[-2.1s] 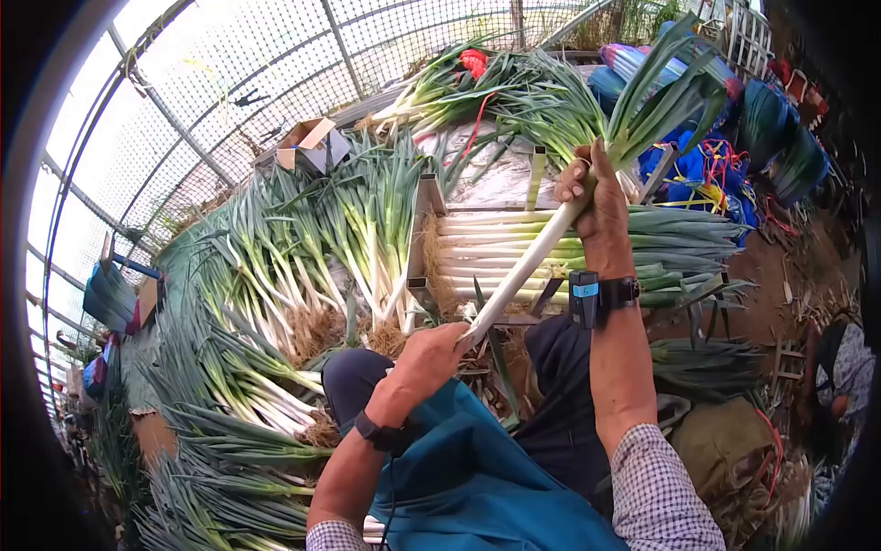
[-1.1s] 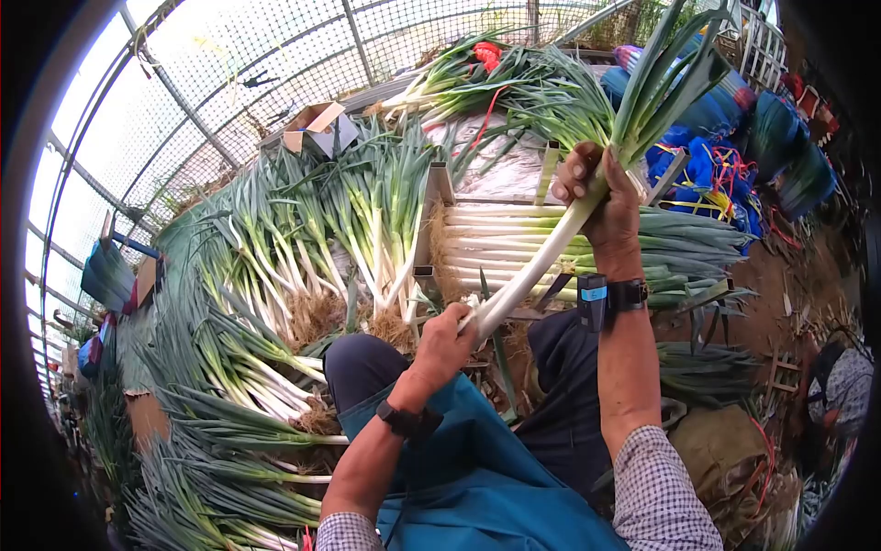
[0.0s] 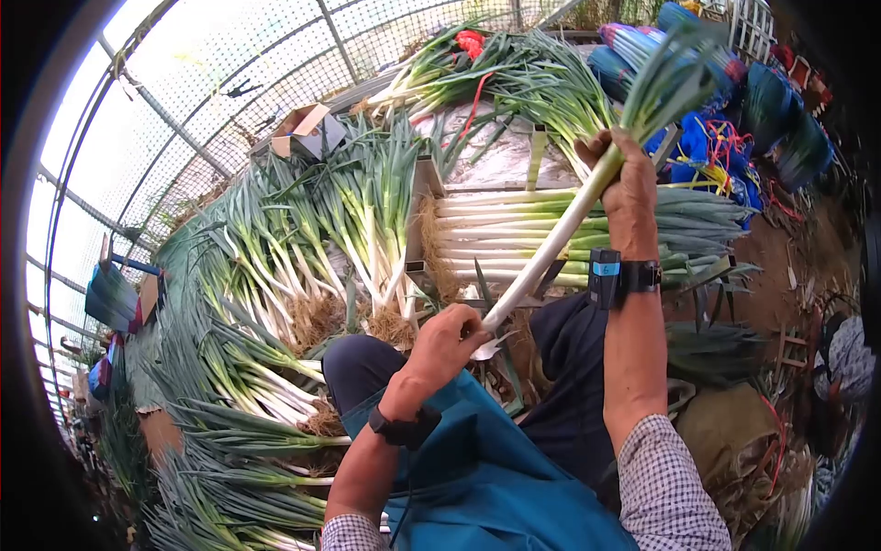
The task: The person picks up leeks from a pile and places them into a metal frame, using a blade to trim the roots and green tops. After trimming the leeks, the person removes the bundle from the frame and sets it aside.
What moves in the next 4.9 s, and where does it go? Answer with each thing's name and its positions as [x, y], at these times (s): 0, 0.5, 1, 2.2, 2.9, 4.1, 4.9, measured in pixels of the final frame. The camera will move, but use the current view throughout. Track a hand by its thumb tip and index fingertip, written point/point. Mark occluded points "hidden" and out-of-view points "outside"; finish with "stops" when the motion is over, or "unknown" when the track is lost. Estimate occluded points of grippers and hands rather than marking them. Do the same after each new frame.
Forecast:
long leek with thick white stalk: [595, 186] [585, 190] [592, 173] [561, 206] [576, 210] stops
left hand: [486, 336]/[477, 325] [499, 351]/[487, 344] [477, 363]/[474, 348] [450, 173]/[446, 163] [476, 250]/[469, 232] [462, 288]/[467, 292] [460, 262]/[464, 261]
right hand: [612, 129]/[611, 132] [599, 133]/[599, 139] [622, 129]/[625, 129] [571, 205]/[568, 188] [573, 196]/[577, 189] [471, 234]/[474, 229] [466, 236]/[470, 234]

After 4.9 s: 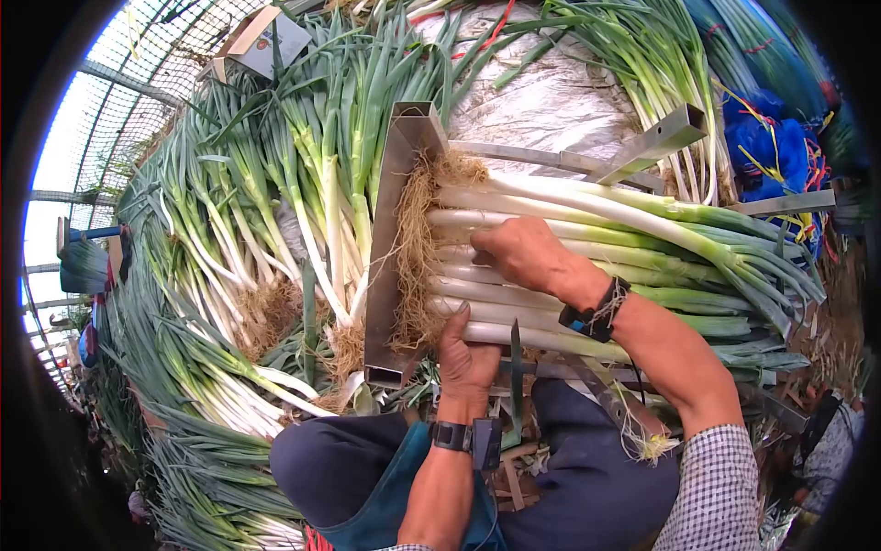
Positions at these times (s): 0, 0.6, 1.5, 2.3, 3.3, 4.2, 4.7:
long leek with thick white stalk: [654, 226] [654, 226] [656, 224] [671, 258] [665, 282] [656, 266] [656, 266]
long leek with pale stalk: [647, 205] [647, 205] [647, 205] [647, 205] [647, 205] [684, 212] [663, 266]
left hand: [466, 307]/[472, 287] [478, 345]/[481, 332] [492, 219]/[480, 212] [498, 218]/[480, 211] [490, 231]/[482, 210] [492, 231]/[482, 202] [491, 233]/[485, 209]
right hand: [482, 259]/[489, 254] [498, 265]/[492, 256] [634, 241]/[647, 200] [693, 247]/[699, 216] [697, 297]/[709, 281] [727, 215]/[738, 191] [696, 288]/[696, 271]

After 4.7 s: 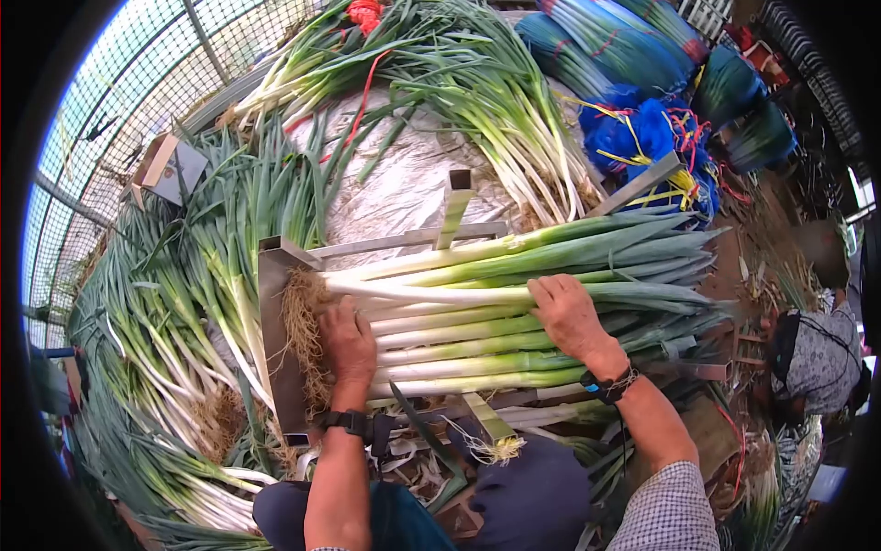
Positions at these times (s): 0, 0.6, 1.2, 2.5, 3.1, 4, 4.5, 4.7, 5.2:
long leek with pale stalk: [523, 295] [507, 246] [502, 243] [505, 249] [480, 240] [500, 264] stops
loose dark green leek leaf: [427, 434] [427, 434] [427, 434] [427, 434] [427, 434] [427, 434] [423, 422] [427, 452] [435, 443]
left hand: [359, 316]/[350, 299] [361, 317]/[349, 295] [359, 316]/[349, 294] [358, 320]/[350, 295] [357, 318]/[346, 289] [374, 364]/[364, 342] [438, 437]/[431, 439] [443, 488]/[427, 478] [404, 377]/[394, 363]
right hand: [541, 305]/[535, 292] [523, 245]/[518, 229] [519, 236]/[527, 236] [522, 239]/[519, 233] [497, 248]/[492, 227] [573, 462]/[570, 457] [564, 492]/[563, 485] [587, 468]/[586, 463] [499, 351]/[509, 348]

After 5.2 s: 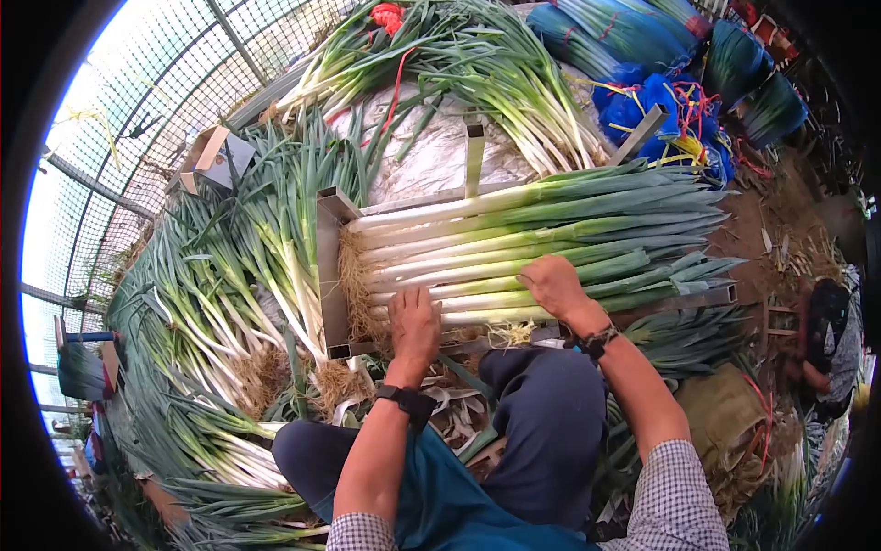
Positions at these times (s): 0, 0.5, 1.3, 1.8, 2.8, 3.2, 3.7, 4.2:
left hand: [437, 306]/[429, 294] [429, 302]/[427, 297] [419, 303]/[416, 287] [445, 367]/[448, 341] [270, 467]/[265, 453] [313, 490]/[309, 483] [324, 496]/[321, 489] [378, 533]/[382, 532]
right hand: [520, 281]/[529, 280] [508, 272]/[521, 270] [540, 300]/[543, 302] [592, 464]/[596, 461] [575, 459]/[579, 447] [626, 448]/[631, 456] [642, 447]/[644, 447] [754, 320]/[753, 314]

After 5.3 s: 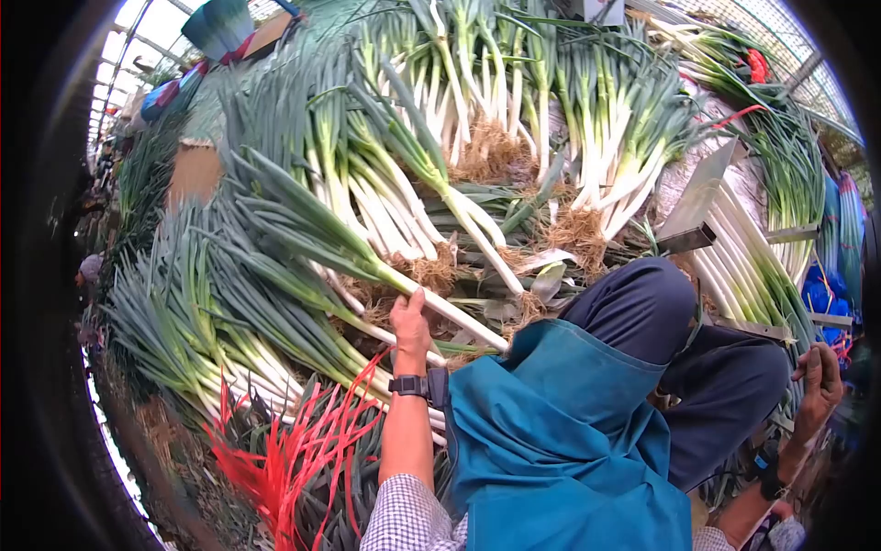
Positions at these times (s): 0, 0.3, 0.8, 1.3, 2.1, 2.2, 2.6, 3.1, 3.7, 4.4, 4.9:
thick leek with dark leaves: [410, 288] [348, 268] [570, 213] [847, 309] [760, 307] [760, 308] [774, 313] [757, 324] [749, 322] [727, 316] [720, 310]
left hand: [419, 289]/[420, 288] [347, 253]/[355, 252] [609, 231]/[595, 205] [831, 315]/[846, 283] [737, 301]/[755, 303] [738, 303]/[756, 299] [755, 302]/[760, 296] [721, 293]/[726, 283] [728, 304]/[732, 297] [710, 297]/[718, 294] [701, 294]/[712, 286]
right hand: [814, 356]/[814, 344] [803, 334]/[800, 323] [819, 367]/[816, 361] unknown

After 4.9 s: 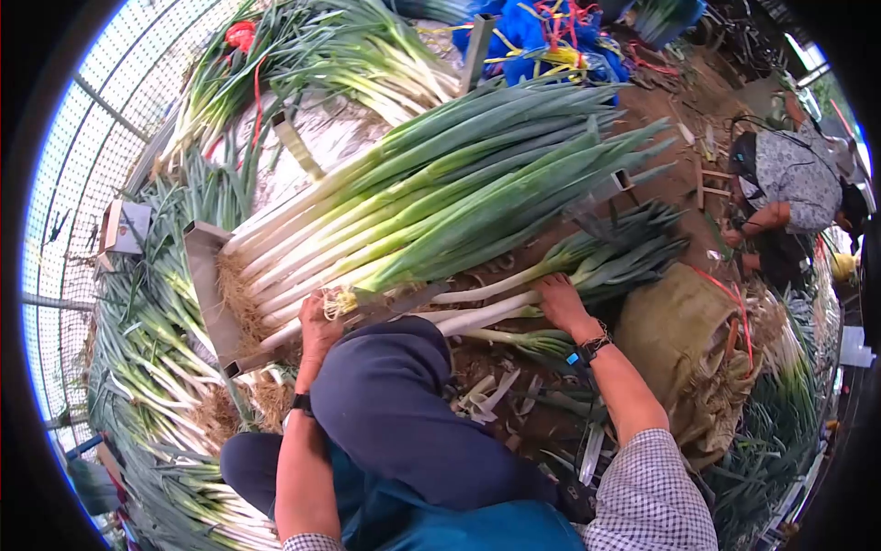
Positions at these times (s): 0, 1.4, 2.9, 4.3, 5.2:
leek with curved white stalk: [544, 282] [445, 101] [404, 235] [383, 244] [349, 229]
left hand: [342, 311]/[338, 292] [340, 308]/[336, 291] [343, 308]/[340, 289] [335, 318]/[333, 295] [330, 241]/[328, 244]
right hand: [545, 301]/[535, 285] [471, 110]/[444, 89] [426, 269]/[422, 246] [428, 271]/[423, 254] [430, 277]/[412, 246]

